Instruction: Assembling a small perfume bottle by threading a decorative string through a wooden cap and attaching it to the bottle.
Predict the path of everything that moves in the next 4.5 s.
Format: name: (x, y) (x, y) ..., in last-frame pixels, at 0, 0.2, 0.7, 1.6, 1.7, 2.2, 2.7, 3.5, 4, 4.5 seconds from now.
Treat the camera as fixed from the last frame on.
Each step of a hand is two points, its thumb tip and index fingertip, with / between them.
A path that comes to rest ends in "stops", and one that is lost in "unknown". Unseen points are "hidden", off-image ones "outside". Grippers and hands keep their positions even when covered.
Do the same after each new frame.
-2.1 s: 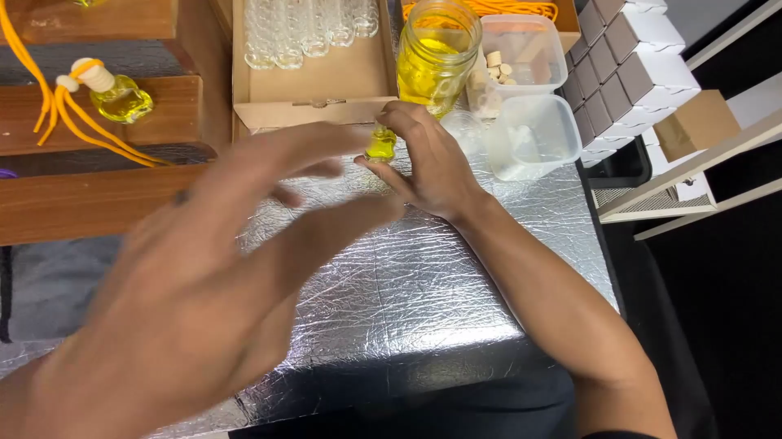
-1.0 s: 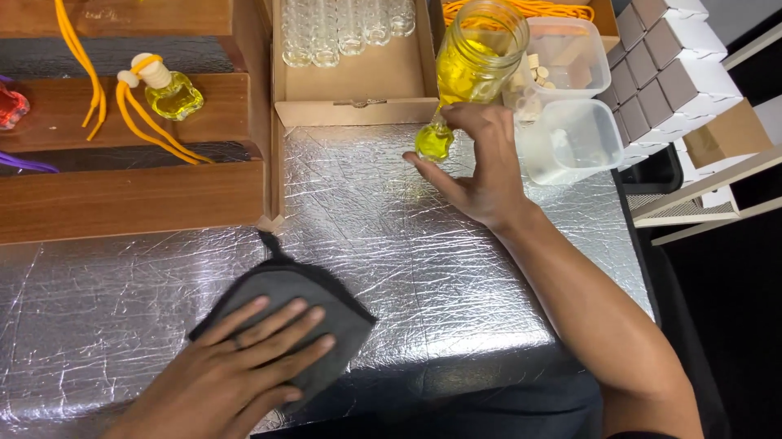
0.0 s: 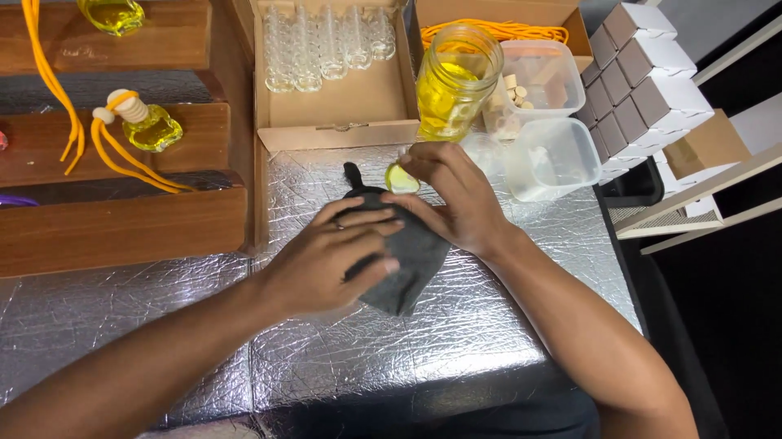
small uncapped glass bottle of yellow perfume: (402, 177) (400, 175) (389, 218) (380, 219) (376, 219) (381, 218) (384, 221) (376, 211) stops
dark gray cloth with green underside: (393, 252) (383, 249) (375, 239) (380, 238) (378, 239) (379, 238) (380, 238) (374, 236) stops
left hand: (394, 268)/(382, 262) (356, 208)/(359, 184) (352, 199)/(346, 206) (360, 208)/(359, 220) (360, 207)/(359, 223) (359, 215)/(354, 234) (361, 222)/(358, 238) (350, 211)/(355, 228) stops
right hand: (387, 194)/(399, 160) (389, 193)/(405, 158) (395, 243)/(391, 209) (381, 241)/(374, 200) (383, 243)/(377, 207) (388, 234)/(375, 213) (392, 240)/(391, 216) (383, 229)/(375, 209) (385, 213)/(371, 198) (386, 224)/(372, 187)

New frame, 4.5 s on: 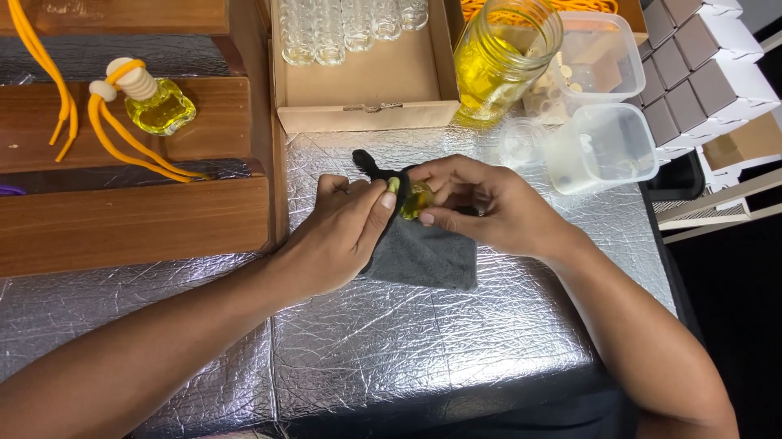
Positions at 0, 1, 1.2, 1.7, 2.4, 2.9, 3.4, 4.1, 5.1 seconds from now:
small uncapped glass bottle of yellow perfume: (417, 201) (443, 154) (459, 139) (442, 168) (418, 200) (411, 205) (413, 216) (414, 219) hidden
left hand: (390, 203)/(389, 223) (381, 208)/(411, 205) (385, 202)/(385, 217) (385, 192)/(370, 200) (386, 213)/(394, 183) (403, 224)/(401, 201) (399, 234)/(402, 214) (390, 215)/(389, 222) (395, 209)/(417, 181)
right hand: (425, 220)/(410, 178) (447, 166)/(447, 144) (460, 152)/(465, 127) (449, 182)/(450, 166) (431, 213)/(421, 191) (420, 229)/(424, 215) (423, 232)/(420, 212) (435, 217)/(418, 201) (433, 195)/(438, 203)

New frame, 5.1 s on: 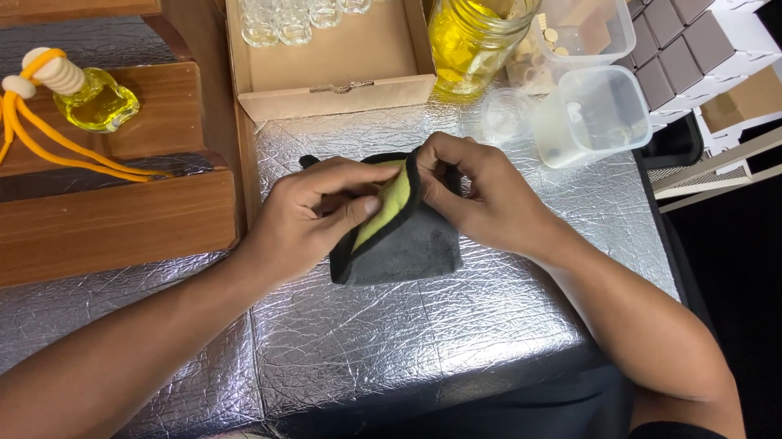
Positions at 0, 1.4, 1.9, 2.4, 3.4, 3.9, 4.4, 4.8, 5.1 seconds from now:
small uncapped glass bottle of yellow perfume: hidden (397, 209) (391, 206) (393, 207) (389, 214) (386, 217) (373, 232) (392, 221) hidden
left hand: (371, 197)/(393, 165) (384, 206)/(386, 206) (370, 195)/(375, 206) (366, 198)/(371, 208) (386, 207)/(397, 201) (371, 193)/(379, 224) (369, 189)/(367, 213) (379, 201)/(384, 211) (388, 230)/(390, 204)
right hand: (412, 180)/(418, 187) (402, 184)/(419, 207) (401, 183)/(408, 207) (403, 184)/(408, 212) (391, 205)/(403, 206) (398, 212)/(408, 224) (367, 264)/(417, 255) (402, 222)/(418, 226) (411, 222)/(402, 205)

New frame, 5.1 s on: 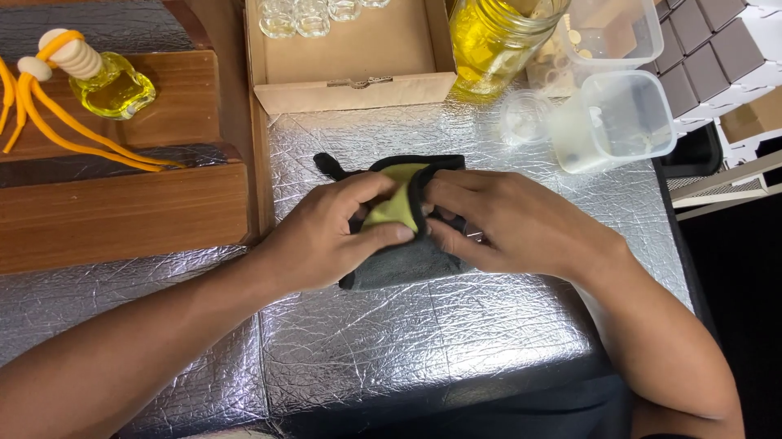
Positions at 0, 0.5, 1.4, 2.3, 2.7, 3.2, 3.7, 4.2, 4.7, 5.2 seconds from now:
small uncapped glass bottle of yellow perfume: hidden hidden hidden hidden (401, 217) (405, 215) (408, 210) (415, 198) (409, 205) (404, 200)
left hand: (403, 232)/(406, 204) (408, 219)/(413, 204) (402, 225)/(399, 202) (404, 221)/(398, 212) (385, 199)/(391, 221) (389, 206)/(386, 223) (392, 216)/(386, 220) (397, 214)/(393, 212) (391, 200)/(393, 216) (382, 189)/(413, 189)
right hand: (427, 225)/(418, 207) (427, 217)/(432, 223) (428, 235)/(419, 221) (426, 226)/(417, 207) (423, 231)/(413, 210) (401, 236)/(410, 208) (408, 231)/(414, 206) (423, 211)/(416, 187) (427, 210)/(417, 190) (425, 205)/(417, 181)

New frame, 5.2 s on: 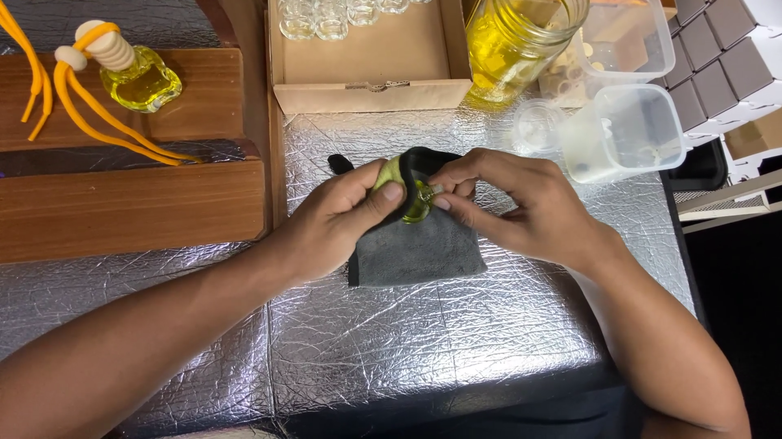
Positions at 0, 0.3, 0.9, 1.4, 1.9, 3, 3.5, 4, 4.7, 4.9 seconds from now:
small uncapped glass bottle of yellow perfume: (419, 202) (427, 199) (430, 200) (426, 214) (426, 206) (418, 225) (442, 200) (481, 114) (450, 140) (455, 137)
dark gray cloth with green underside: (414, 224) (412, 222) (413, 224) (414, 228) (414, 227) (416, 229) (421, 226) (432, 221) (439, 262) (444, 265)
left hand: (399, 191)/(427, 193) (405, 198)/(393, 215) (406, 201)/(412, 217) (408, 203)/(385, 234) (402, 194)/(405, 225) (408, 199)/(417, 211) (409, 202)/(399, 214) (431, 256)/(446, 228) (437, 316)/(451, 288) (436, 274)/(443, 257)
right hand: (439, 208)/(432, 185) (443, 224)/(444, 214) (443, 222)/(446, 209) (432, 234)/(430, 209) (443, 226)/(441, 210) (446, 236)/(436, 214) (470, 216)/(467, 191) (501, 116)/(512, 107) (459, 129)/(468, 118) (473, 133)/(482, 137)

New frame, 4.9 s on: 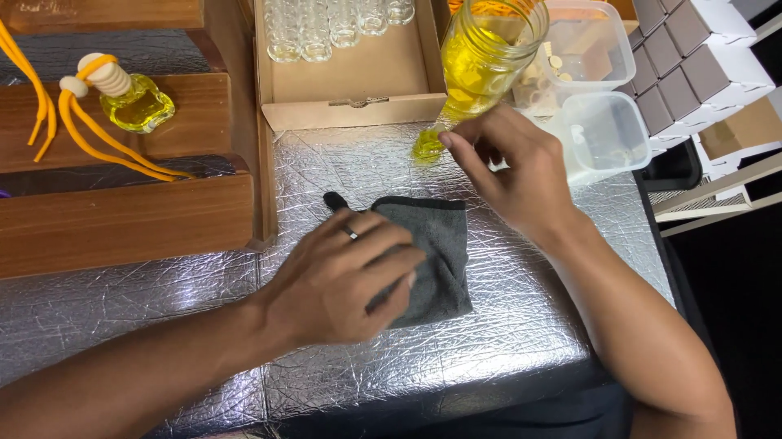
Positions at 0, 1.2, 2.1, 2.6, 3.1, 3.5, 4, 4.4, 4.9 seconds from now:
small uncapped glass bottle of yellow perfume: (429, 145) (432, 147) (440, 146) (424, 143) (400, 143) stops
dark gray cloth with green underside: (413, 260) (403, 259) (251, 327) (19, 370) (9, 367) outside stops
left hand: (413, 273)/(421, 258) (429, 307)/(453, 261) (293, 372)/(323, 303) (7, 404)/(45, 371) (171, 365)/(164, 338) (407, 237)/(403, 233) (411, 222)/(398, 214) (418, 244)/(416, 235) (478, 248)/(476, 238)
right hand: (445, 140)/(454, 145) (440, 165)/(438, 163) (448, 149)/(456, 120) (436, 156)/(438, 126) (411, 154)/(409, 129) (414, 154)/(413, 134) (408, 149)/(410, 136) (443, 138)/(441, 126) (573, 38)/(582, 64)

